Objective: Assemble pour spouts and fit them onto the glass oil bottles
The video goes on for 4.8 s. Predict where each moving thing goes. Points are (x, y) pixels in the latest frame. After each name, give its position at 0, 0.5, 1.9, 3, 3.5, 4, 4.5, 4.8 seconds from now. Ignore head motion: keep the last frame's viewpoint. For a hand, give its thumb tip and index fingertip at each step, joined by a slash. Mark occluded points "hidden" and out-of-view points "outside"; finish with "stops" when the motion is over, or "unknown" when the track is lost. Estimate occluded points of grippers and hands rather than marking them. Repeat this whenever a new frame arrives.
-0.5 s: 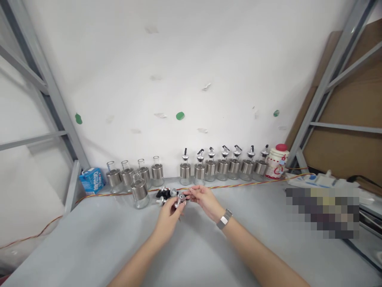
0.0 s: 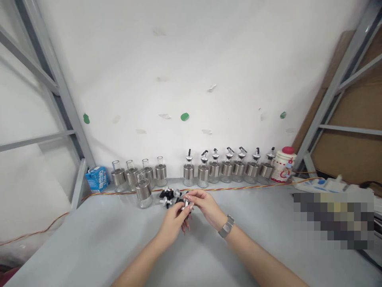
chrome and black pour spout: (186, 204) (186, 205) (172, 209) (180, 212) (179, 208) (183, 207) (178, 205) (180, 206)
black spout lever cap: hidden hidden (193, 211) (186, 201) (187, 202) (188, 203) hidden hidden
left hand: (191, 206)/(191, 211) (192, 207)/(192, 206) (177, 192)/(177, 202) (189, 208)/(187, 213) (186, 201)/(185, 198) (189, 209)/(189, 217) (190, 205)/(187, 205) (185, 200)/(184, 206)
right hand: (189, 197)/(188, 196) (189, 197)/(188, 199) (193, 205)/(190, 208) (187, 199)/(183, 201) (196, 192)/(196, 192) (190, 197)/(189, 198) (195, 194)/(195, 194) (193, 197)/(194, 198)

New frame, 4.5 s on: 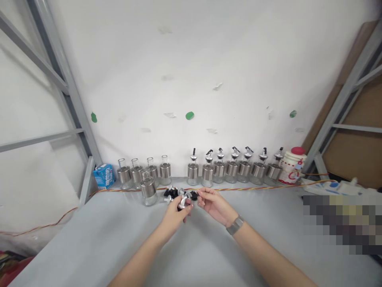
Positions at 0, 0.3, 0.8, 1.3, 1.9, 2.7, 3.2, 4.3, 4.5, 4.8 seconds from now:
chrome and black pour spout: (183, 204) (184, 205) (181, 201) (190, 205) stops
left hand: (194, 204)/(191, 204) (190, 199)/(189, 205) (193, 202)/(189, 202) (195, 210)/(196, 207) (194, 210)/(196, 206) (193, 208)/(195, 209) (193, 207)/(197, 214) (194, 209)/(197, 207) stops
right hand: (200, 193)/(200, 194) (198, 197)/(198, 197) (197, 193)/(199, 201) (197, 198)/(199, 205) (194, 199)/(200, 206) (195, 199)/(199, 208) (196, 199)/(200, 207) (197, 196)/(201, 205) stops

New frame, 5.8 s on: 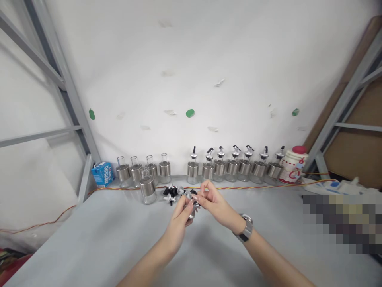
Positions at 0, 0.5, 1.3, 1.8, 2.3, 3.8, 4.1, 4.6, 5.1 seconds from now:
glass oil bottle with steel sleeve: (147, 187) (147, 187) (147, 187) (147, 187) (147, 187) (185, 213) stops
chrome and black pour spout: (193, 210) (191, 212) (177, 207) (182, 202) (187, 198) (188, 182) (189, 182) (187, 187) (188, 190)
left hand: (192, 202)/(192, 209) (193, 203)/(190, 210) (181, 192)/(181, 199) (176, 187)/(184, 193) (178, 189)/(183, 186) (191, 201)/(187, 194) stops
right hand: (197, 195)/(203, 194) (197, 199)/(204, 197) (198, 186)/(199, 198) (192, 195)/(190, 193) (195, 191)/(196, 196) (195, 172)/(198, 176) (190, 172)/(194, 175) (187, 178)/(190, 181) (186, 182)/(190, 185)

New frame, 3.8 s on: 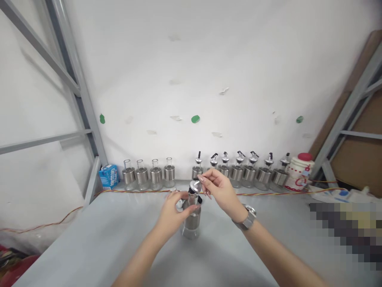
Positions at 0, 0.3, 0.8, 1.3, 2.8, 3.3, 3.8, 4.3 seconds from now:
glass oil bottle with steel sleeve: (192, 218) (192, 218) (191, 219) (192, 220) (185, 174) stops
glass oil bottle with steel sleeve: (169, 173) (169, 173) (169, 173) (169, 173) (169, 173) (169, 173) (170, 174) (159, 185)
chrome and black pour spout: (195, 187) (196, 187) (194, 192) (195, 195) (185, 161) stops
left hand: (197, 206)/(193, 199) (198, 206)/(194, 199) (198, 207)/(195, 202) (199, 207)/(195, 201) (158, 188)/(159, 189) (158, 188)/(159, 189) (167, 191)/(162, 188) (170, 189)/(159, 179)
right hand: (202, 177)/(204, 181) (197, 177)/(200, 180) (194, 183)/(197, 186) (192, 187)/(197, 190) (182, 171)/(190, 161) (170, 177)/(169, 169) (168, 171)/(165, 166) (163, 187)/(155, 181)

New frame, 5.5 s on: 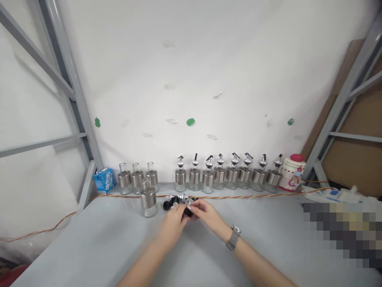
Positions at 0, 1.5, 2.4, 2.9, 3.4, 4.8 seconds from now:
left hand: (187, 216)/(190, 208) (178, 196)/(181, 209) (184, 205)/(180, 210) (179, 199)/(180, 205) (181, 197)/(182, 204) unknown
right hand: (192, 206)/(191, 205) (191, 217)/(190, 213) (194, 209)/(194, 211) (197, 205)/(197, 206) (192, 209)/(191, 208) (193, 214)/(189, 216)

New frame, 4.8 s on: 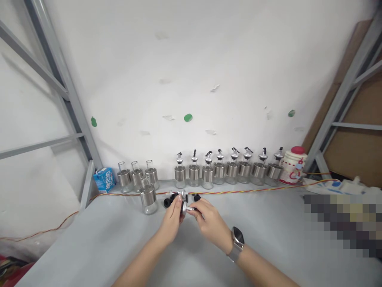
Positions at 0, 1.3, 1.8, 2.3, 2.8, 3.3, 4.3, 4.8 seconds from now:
chrome and black pour spout: (187, 208) (186, 209) (188, 214) (191, 199) (185, 203) (189, 209) (190, 205) (192, 200)
right hand: (193, 210)/(188, 212) (190, 206)/(191, 212) (190, 212)/(192, 218) (195, 197)/(194, 205) (192, 200)/(188, 207) (191, 200)/(191, 208) (196, 199)/(190, 202) (199, 196)/(193, 195)

